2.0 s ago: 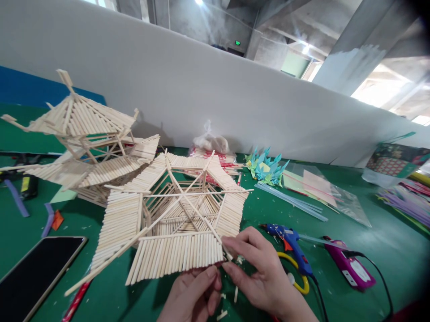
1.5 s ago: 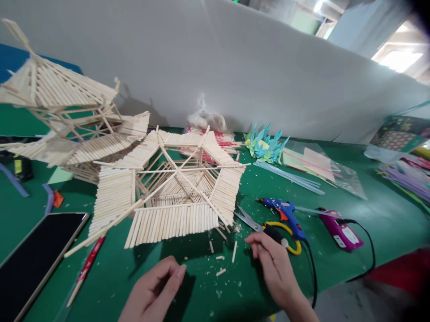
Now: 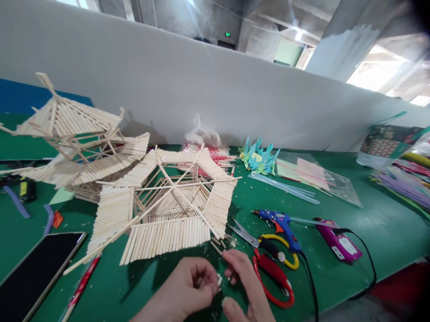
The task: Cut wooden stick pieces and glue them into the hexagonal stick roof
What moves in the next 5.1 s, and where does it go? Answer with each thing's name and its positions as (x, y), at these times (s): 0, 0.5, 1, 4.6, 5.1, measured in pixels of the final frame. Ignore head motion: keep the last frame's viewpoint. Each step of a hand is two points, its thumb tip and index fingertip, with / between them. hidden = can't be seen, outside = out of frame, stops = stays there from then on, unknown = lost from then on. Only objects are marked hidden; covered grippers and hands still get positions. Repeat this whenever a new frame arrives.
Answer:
right hand: (228, 298)/(226, 257) (242, 272)/(240, 265) (222, 288)/(220, 289) unknown

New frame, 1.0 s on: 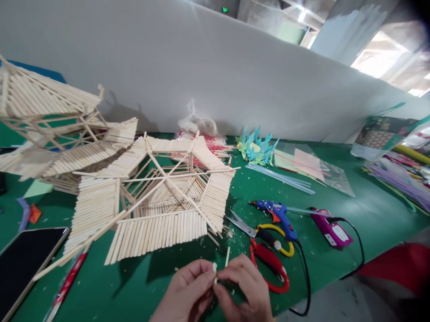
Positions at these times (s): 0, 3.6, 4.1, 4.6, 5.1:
tiny wooden stick piece: (215, 271) hidden hidden (203, 231) (202, 229)

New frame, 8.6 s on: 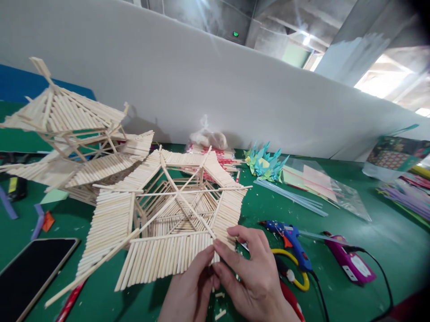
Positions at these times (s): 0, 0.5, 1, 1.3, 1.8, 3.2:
short wooden stick piece: (220, 314) (220, 314) (220, 314) (220, 314) (231, 313) (221, 259)
tiny wooden stick piece: (216, 256) (218, 251) (223, 298) (223, 298) hidden hidden
left hand: (215, 245)/(212, 248) (215, 250)/(217, 250) (200, 321)/outside outside outside (222, 264)/(218, 266)
right hand: (223, 260)/(216, 242) (230, 267)/(224, 240) (263, 290)/(255, 280) (250, 308)/(242, 297) (252, 317)/(243, 305) (228, 265)/(219, 245)

